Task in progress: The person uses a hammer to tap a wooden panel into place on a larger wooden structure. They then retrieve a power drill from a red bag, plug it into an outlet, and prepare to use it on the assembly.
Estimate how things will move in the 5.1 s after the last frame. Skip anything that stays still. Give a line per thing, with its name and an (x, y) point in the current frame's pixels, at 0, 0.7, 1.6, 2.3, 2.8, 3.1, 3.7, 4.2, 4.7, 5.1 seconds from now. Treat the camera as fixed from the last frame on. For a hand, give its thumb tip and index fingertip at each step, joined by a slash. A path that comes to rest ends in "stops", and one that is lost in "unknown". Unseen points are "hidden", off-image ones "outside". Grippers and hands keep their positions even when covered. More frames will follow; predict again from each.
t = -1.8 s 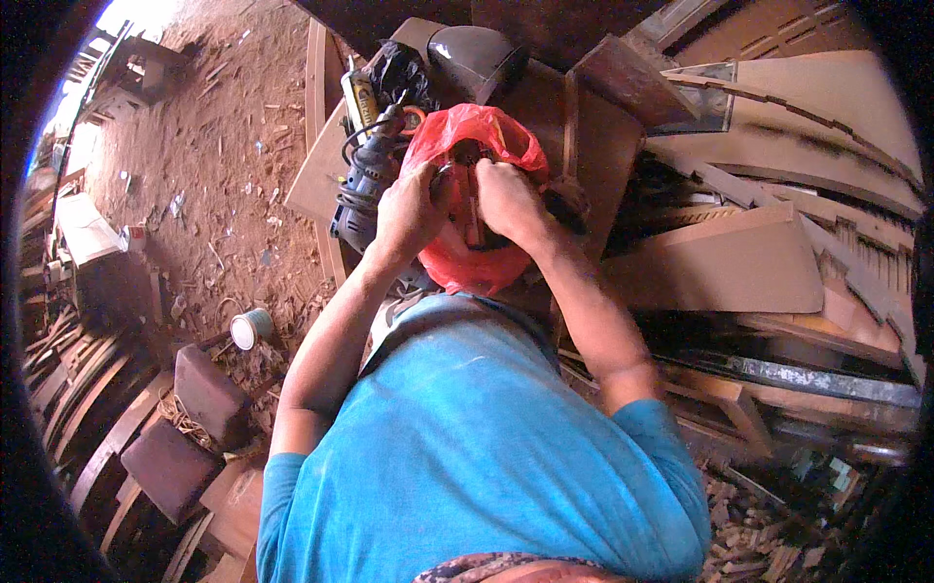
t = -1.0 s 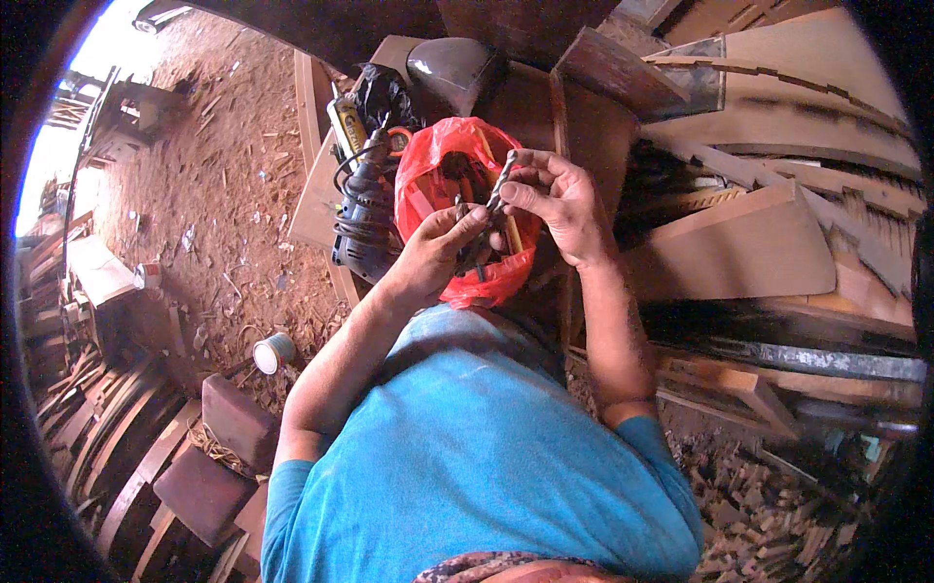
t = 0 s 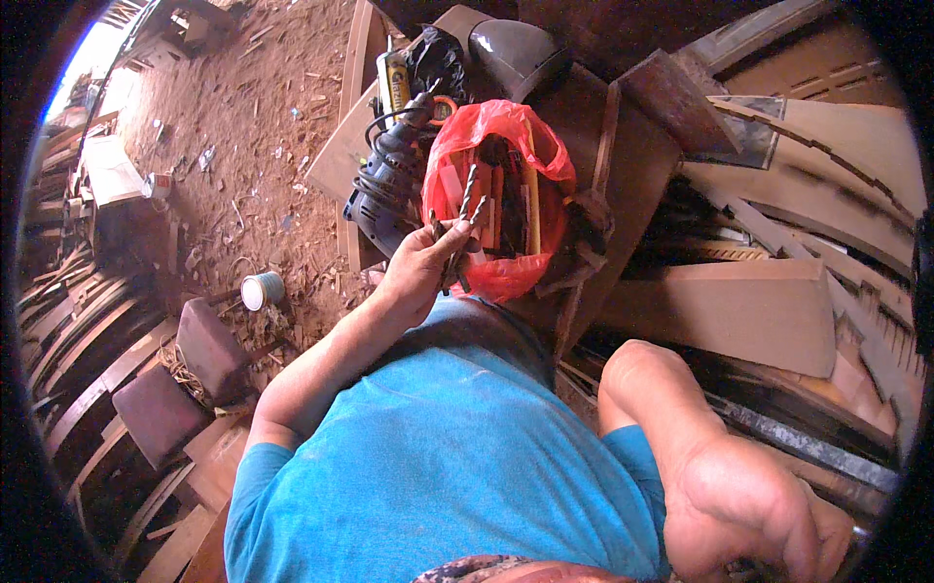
long twist drill bit: (466, 201) (457, 192) (455, 187) (451, 187) (457, 186) (453, 182) (448, 187) (451, 189) (442, 184) (432, 178)
bunch of drill bits: (451, 248) (448, 241) (446, 239) (441, 237) (443, 237) (440, 238) (441, 239) (444, 239) (441, 236) (437, 231)
left hand: (461, 225)/(468, 237) (451, 213)/(464, 223) (453, 211)/(463, 221) (444, 213)/(452, 221) (450, 210)/(460, 219) (448, 210)/(456, 219) (445, 216)/(454, 221) (450, 212)/(460, 222) (439, 209)/(452, 218) (430, 204)/(444, 207)

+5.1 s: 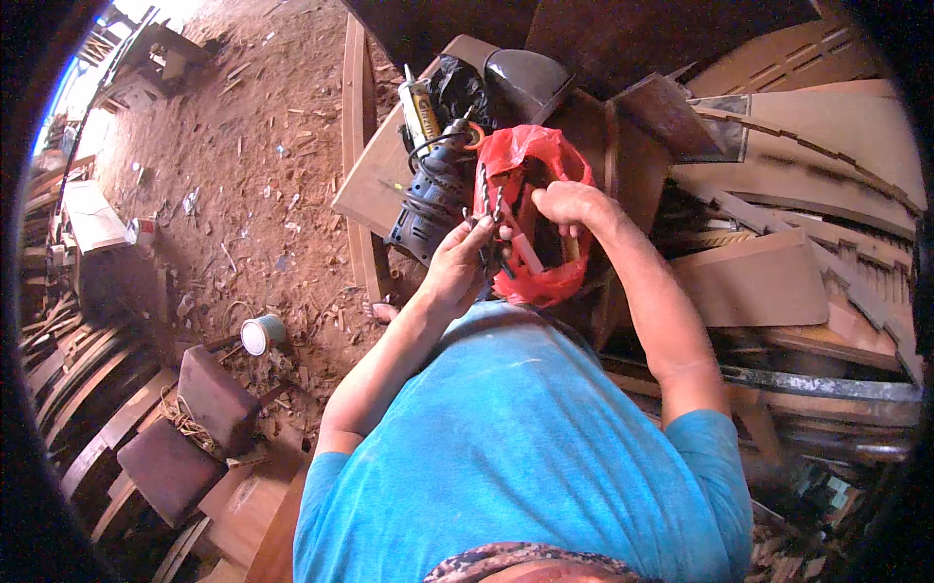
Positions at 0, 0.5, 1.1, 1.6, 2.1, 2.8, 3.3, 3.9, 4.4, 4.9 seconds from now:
blue corded power drill: (433, 197) (433, 197) (433, 197) (433, 197) (433, 197) (433, 197) (433, 197) (433, 197) (434, 197) (437, 218)
long twist drill bit: (485, 197) (489, 201) (512, 198) (540, 210) (560, 212) (581, 209) (584, 225) (605, 222) hidden hidden
bunch of drill bits: (493, 245) (494, 245) (514, 251) (524, 264) (532, 271) (530, 249) (545, 232) (538, 204) hidden hidden
red plastic bag: (533, 211) (531, 211) (534, 211) (534, 211) (534, 211) (534, 211) (534, 211) (534, 211) (519, 211) (524, 193)
left hand: (485, 221)/(498, 223) (487, 223)/(499, 226) (511, 223)/(522, 226) (530, 232)/(544, 239) (531, 233)/(560, 234) (534, 224)/(547, 209) (547, 211)/(556, 204) (546, 207)/(546, 199) (440, 218)/(404, 187) (459, 202)/(413, 171)
right hand: (541, 200)/(556, 223) (546, 220)/(549, 223) (572, 236)/(554, 255) (543, 220)/(532, 235) (572, 200)/(557, 202) (593, 222)/(581, 206) (579, 232)/(568, 217) (599, 229)/(589, 213) (553, 244)/(568, 239) (574, 200)/(578, 218)

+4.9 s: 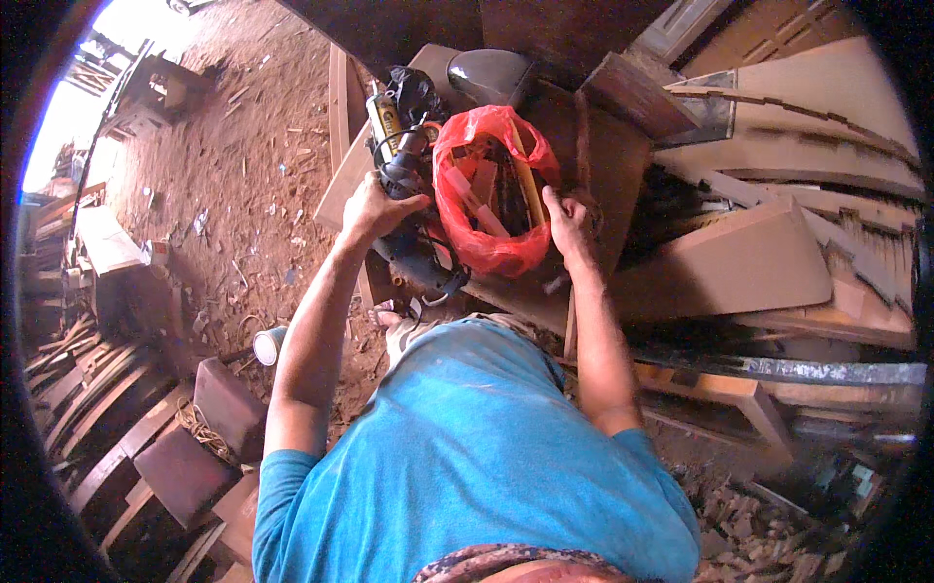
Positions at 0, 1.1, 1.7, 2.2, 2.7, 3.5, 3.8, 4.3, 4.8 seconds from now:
blue corded power drill: (406, 222) (333, 294) (220, 331) (178, 406) (151, 360) (94, 247) (87, 224) (76, 224) (66, 173)
left hand: (423, 203)/(383, 179) (299, 290)/(338, 267) (179, 319)/(196, 303) (156, 391)/(162, 387) (137, 350)/(143, 353) (93, 239)/(90, 240) (91, 221)/(88, 217) (71, 220)/(68, 221) unknown
right hand: (542, 192)/(550, 209) (558, 166)/(567, 160) (253, 314)/(261, 317) (191, 394)/(186, 367) (164, 345)/(165, 330) (102, 201)/(105, 201) (79, 177)/(80, 178) (96, 111)/(100, 109) (76, 174)/(77, 182)

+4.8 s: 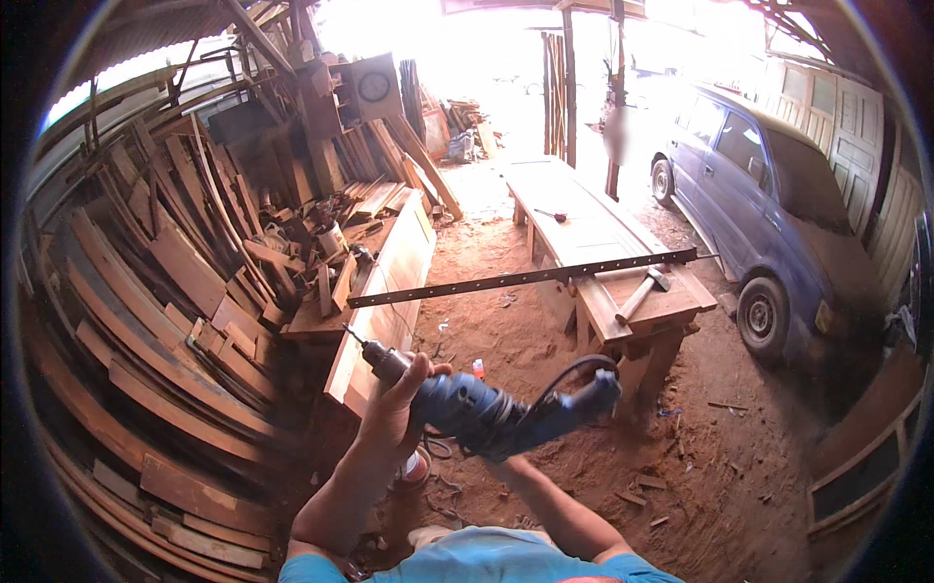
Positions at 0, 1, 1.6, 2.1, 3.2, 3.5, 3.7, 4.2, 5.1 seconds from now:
blue corded power drill: (467, 408) (381, 276) (381, 265) (389, 302) (349, 331) (331, 340) (308, 339) (357, 414) (445, 455)
left hand: (420, 360)/(421, 368) (380, 256)/(368, 253) (356, 237)/(346, 236) (368, 255)/(368, 257) (343, 296)/(336, 297) (315, 317)/(308, 316) (272, 327)/(266, 328) (342, 406)/(334, 407) (443, 442)/(436, 443)
right hand: (473, 427)/(454, 423) (438, 339)/(424, 351) (421, 309)/(404, 316) (432, 294)/(427, 287) (433, 344)/(439, 354) (519, 340)/(524, 340) (554, 346)/(562, 353) (506, 342)/(518, 348) (476, 453)/(473, 449)

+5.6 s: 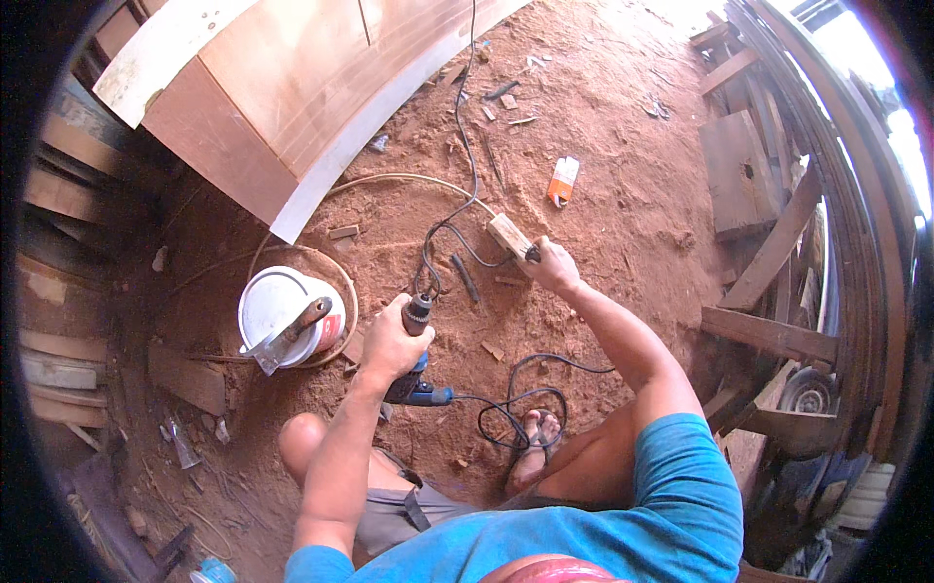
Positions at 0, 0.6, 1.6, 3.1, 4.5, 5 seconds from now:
blue corded power drill: (409, 373) (446, 377) (472, 363) (422, 393) (450, 337) (448, 345)
beige power strip: (514, 242) (512, 292) (516, 290) (505, 294) stops
left hand: (432, 331)/(414, 317) (489, 370)/(504, 329) (524, 352)/(548, 309) (474, 339)/(446, 323) (417, 262)/(409, 269) (413, 260)/(409, 274)
right hand: (522, 261)/(536, 248) (529, 301)/(543, 285) (521, 281)/(523, 277) (526, 242)/(537, 237) (505, 358)/(484, 322) (497, 370)/(481, 333)

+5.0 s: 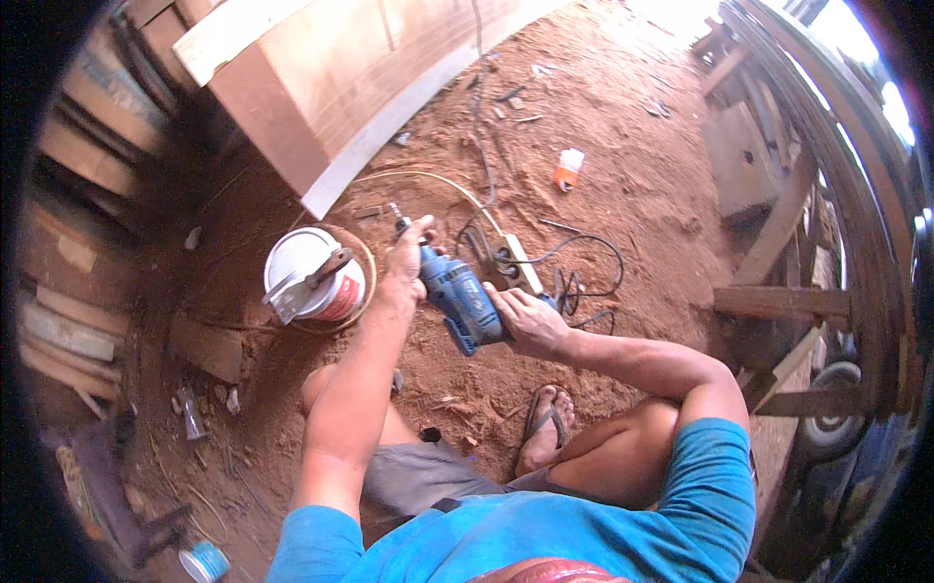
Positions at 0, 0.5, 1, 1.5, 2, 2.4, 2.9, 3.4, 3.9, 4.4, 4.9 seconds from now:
blue corded power drill: (460, 296) (458, 333) (469, 336) hidden hidden hidden hidden hidden hidden hidden hidden
left hand: (431, 216)/(427, 231) (451, 269)/(449, 278) (485, 285)/(476, 285) outside/(338, 479) unknown
right hand: (508, 327)/(491, 284) (508, 272)/(507, 261) (563, 238)/(565, 235) unknown

